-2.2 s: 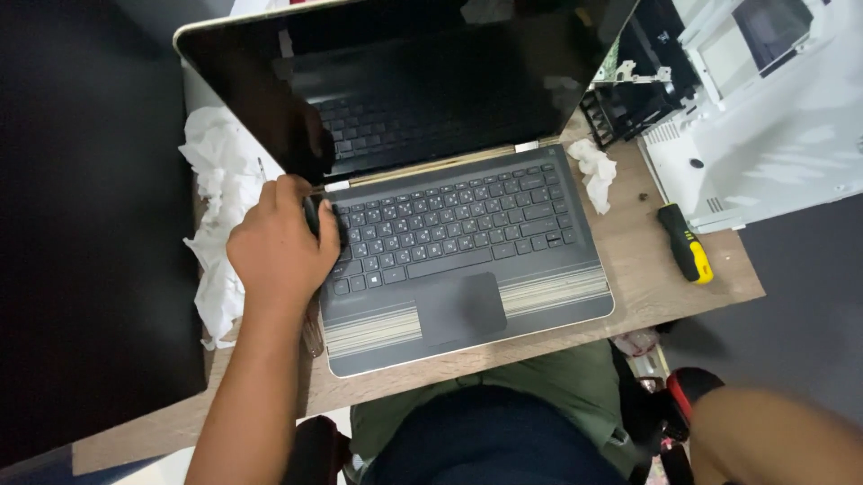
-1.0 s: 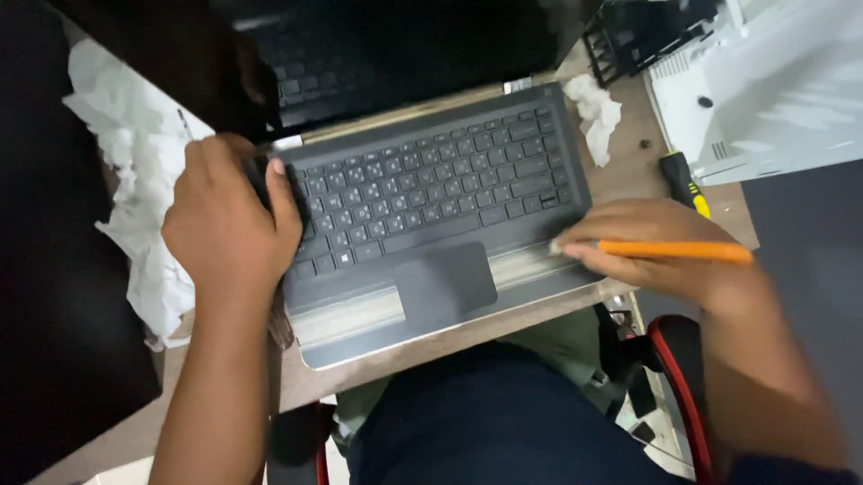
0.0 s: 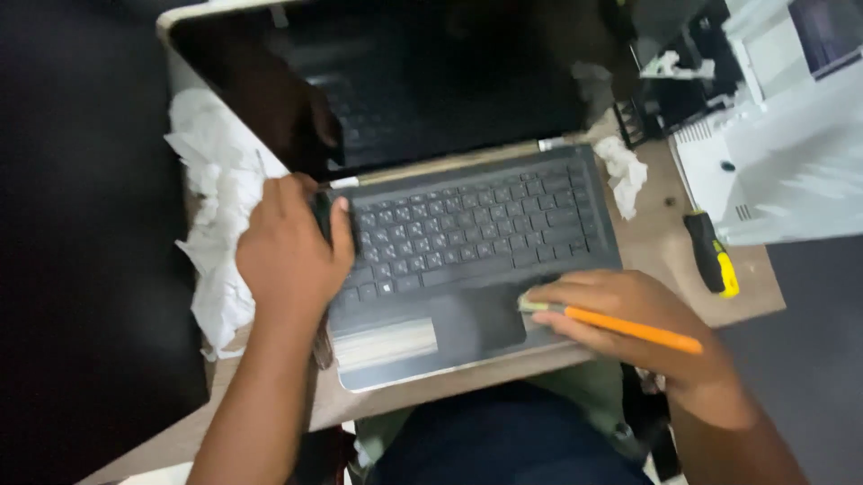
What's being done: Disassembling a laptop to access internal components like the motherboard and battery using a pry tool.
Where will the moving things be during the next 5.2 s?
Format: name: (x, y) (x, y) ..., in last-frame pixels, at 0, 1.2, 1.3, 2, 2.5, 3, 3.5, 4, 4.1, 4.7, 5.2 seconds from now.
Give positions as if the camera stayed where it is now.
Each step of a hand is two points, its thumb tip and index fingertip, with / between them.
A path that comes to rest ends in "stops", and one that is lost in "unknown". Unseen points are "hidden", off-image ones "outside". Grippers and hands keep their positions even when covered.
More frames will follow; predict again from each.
orange-handled paintbrush: (607, 323) (400, 245) (404, 249) (389, 255) (403, 237) (389, 209) (391, 204) (398, 189) (386, 215) (549, 250) (693, 278)
left hand: (346, 208)/(310, 196) (317, 218)/(306, 201) (318, 218)/(305, 201) (317, 216)/(302, 201) (311, 216)/(298, 200) (314, 215)/(301, 199) (316, 215)/(303, 199) (313, 214)/(302, 199) (314, 215)/(303, 200) (319, 217)/(306, 202) (321, 205)/(304, 195)
right hand: (551, 308)/(536, 292) (401, 215)/(386, 203) (412, 213)/(395, 202) (398, 222)/(376, 214) (425, 208)/(406, 198) (388, 199)/(388, 196) (398, 195)/(399, 189) (394, 192)/(388, 186) (385, 206)/(377, 201) (486, 248)/(469, 229) (627, 243)/(649, 202)

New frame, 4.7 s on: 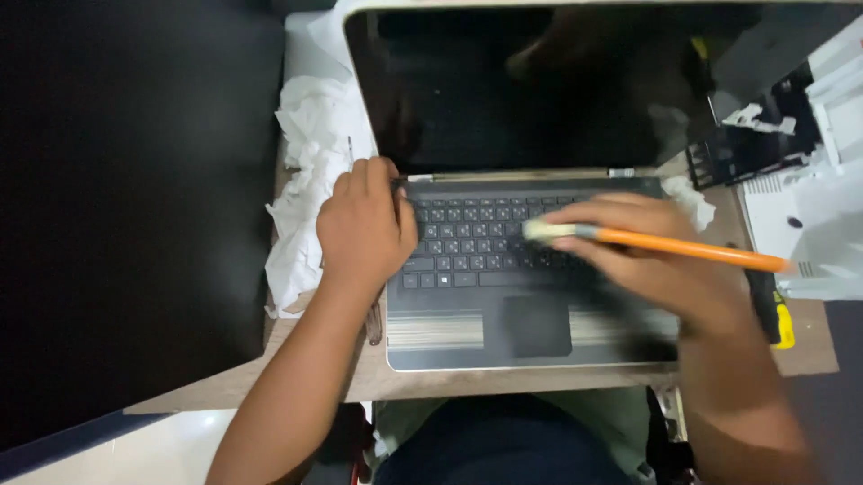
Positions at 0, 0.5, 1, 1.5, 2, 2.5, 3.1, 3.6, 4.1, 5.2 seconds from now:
orange-handled paintbrush: (647, 242) (745, 299) (731, 306) (701, 297) (704, 289) stops
small crumpled white tissue: (690, 202) (690, 202) (690, 202) (690, 202) (680, 211) (586, 222) (520, 259) (697, 210) hidden (712, 183)
left hand: (399, 197)/(391, 182) (404, 186)/(389, 175) (407, 192)/(394, 183) (419, 202)/(408, 193) (425, 204)/(407, 191) (431, 202)/(412, 187) (429, 207)/(412, 190) (450, 210)/(434, 183) (465, 212)/(437, 179) (585, 235)/(607, 188)
right hand: (559, 247)/(546, 226) (692, 269)/(720, 232) (710, 261)/(726, 255) (749, 306)/(735, 268) (692, 234)/(687, 199) (603, 240)/(588, 232) (551, 270)/(530, 264) (701, 234)/(688, 206) (669, 285)/(640, 190) (674, 259)/(647, 185)

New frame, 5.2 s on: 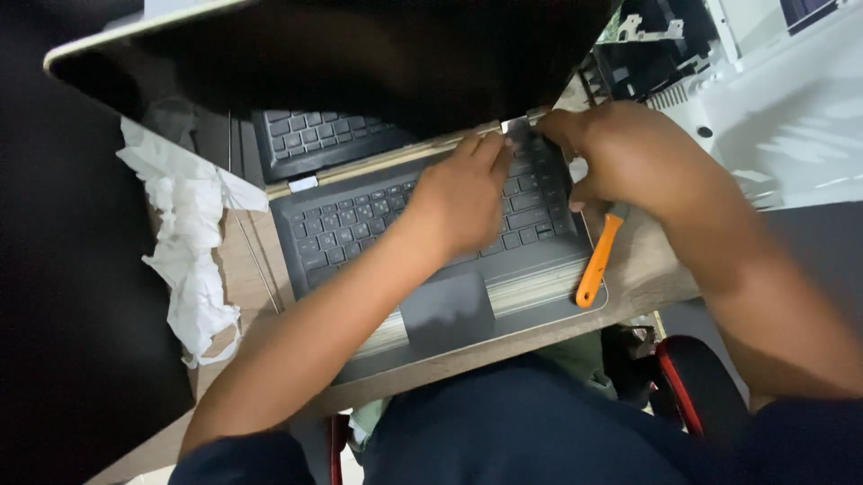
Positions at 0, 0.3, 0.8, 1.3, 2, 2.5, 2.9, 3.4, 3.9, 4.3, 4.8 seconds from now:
left hand: (496, 200)/(508, 144) (498, 206)/(505, 144) (507, 203)/(509, 155) (522, 176)/(543, 147) (527, 177)/(544, 151) (463, 210)/(467, 136) (475, 187)/(465, 143) (296, 230)/(249, 197) (292, 238)/(268, 212) (287, 237)/(282, 219) (282, 248)/(279, 224)
right hand: (588, 206)/(547, 131) (584, 203)/(555, 173) (594, 191)/(563, 190) (594, 175)/(571, 177) (602, 184)/(578, 184) (569, 156)/(565, 147) (553, 133)/(550, 106) (560, 117)/(569, 93) (554, 138)/(558, 114) (463, 188)/(453, 171) (463, 183)/(441, 164)

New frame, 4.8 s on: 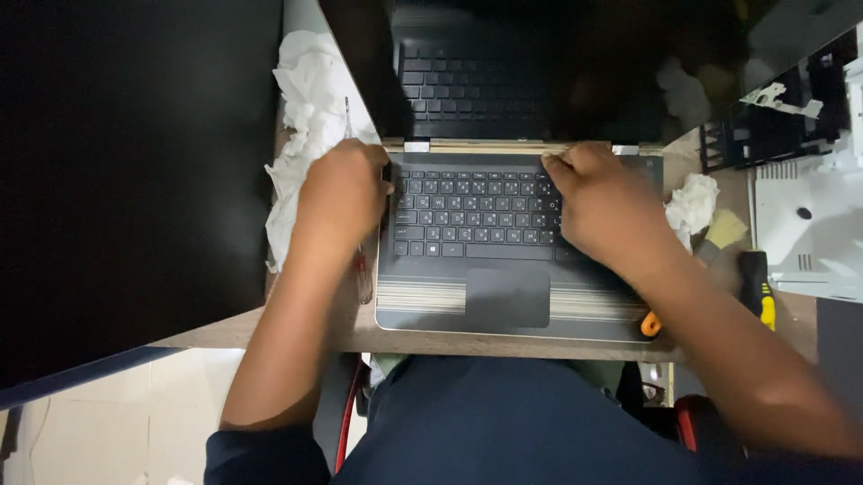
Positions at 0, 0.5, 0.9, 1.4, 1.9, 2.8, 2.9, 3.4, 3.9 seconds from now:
left hand: (385, 192)/(389, 170) (439, 197)/(453, 164) (477, 202)/(479, 170) (507, 209)/(514, 172) (554, 208)/(559, 174) (551, 203)/(555, 177) (541, 200)/(550, 170) (495, 208)/(513, 150) (575, 211)/(598, 164)
right hand: (565, 186)/(549, 163) (497, 187)/(481, 162) (552, 191)/(532, 162) (577, 183)/(555, 158) (614, 177)/(593, 159) (617, 183)/(593, 163) (642, 171)/(620, 148) (664, 163)/(654, 148) (674, 155)/(666, 163)

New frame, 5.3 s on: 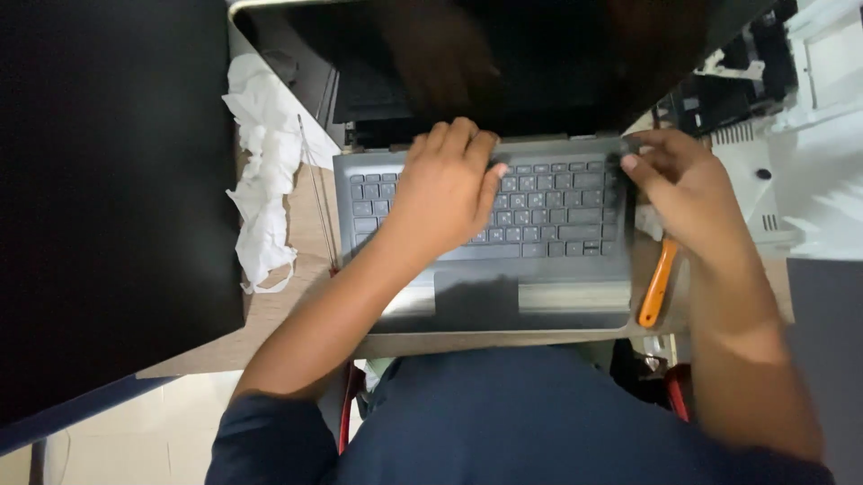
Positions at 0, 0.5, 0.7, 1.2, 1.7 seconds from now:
left hand: (497, 165)/(487, 144) (345, 190)/(327, 165) (335, 181)/(338, 171) (326, 180)/(333, 169) (309, 176)/(314, 164)
right hand: (630, 154)/(635, 137) (636, 146)/(639, 138) (634, 145)/(633, 138) (649, 140)/(647, 136) (677, 133)/(672, 121)

